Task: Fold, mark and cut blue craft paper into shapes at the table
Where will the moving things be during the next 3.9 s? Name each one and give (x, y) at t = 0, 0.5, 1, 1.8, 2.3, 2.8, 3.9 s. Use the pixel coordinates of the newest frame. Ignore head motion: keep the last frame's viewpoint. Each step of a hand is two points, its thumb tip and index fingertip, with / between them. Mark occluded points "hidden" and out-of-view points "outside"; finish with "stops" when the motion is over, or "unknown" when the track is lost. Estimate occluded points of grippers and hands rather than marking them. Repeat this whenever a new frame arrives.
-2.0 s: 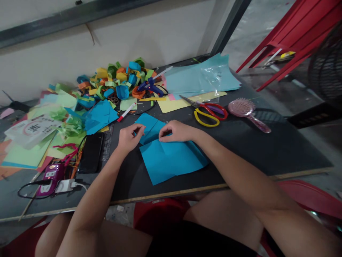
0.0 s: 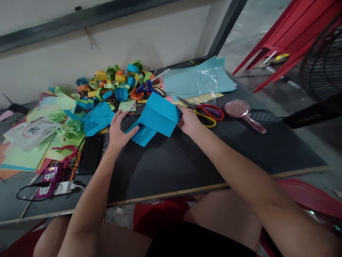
large blue paper sheet: (160, 115) (153, 136) (154, 143) (159, 147) (156, 143) (148, 140) (149, 153)
small stack of folded blue paper pieces: (142, 133) (133, 133) (130, 124) stops
left hand: (138, 127)/(129, 111) (133, 123)/(138, 117) (143, 129)/(144, 129) (151, 134)/(151, 132) (146, 131)/(147, 130) unknown
right hand: (175, 103)/(172, 104) (159, 115)/(157, 117) (154, 124)/(153, 123) (158, 127)/(159, 132) (173, 113)/(172, 115) (157, 131)/(147, 119) (152, 130)/(150, 129)

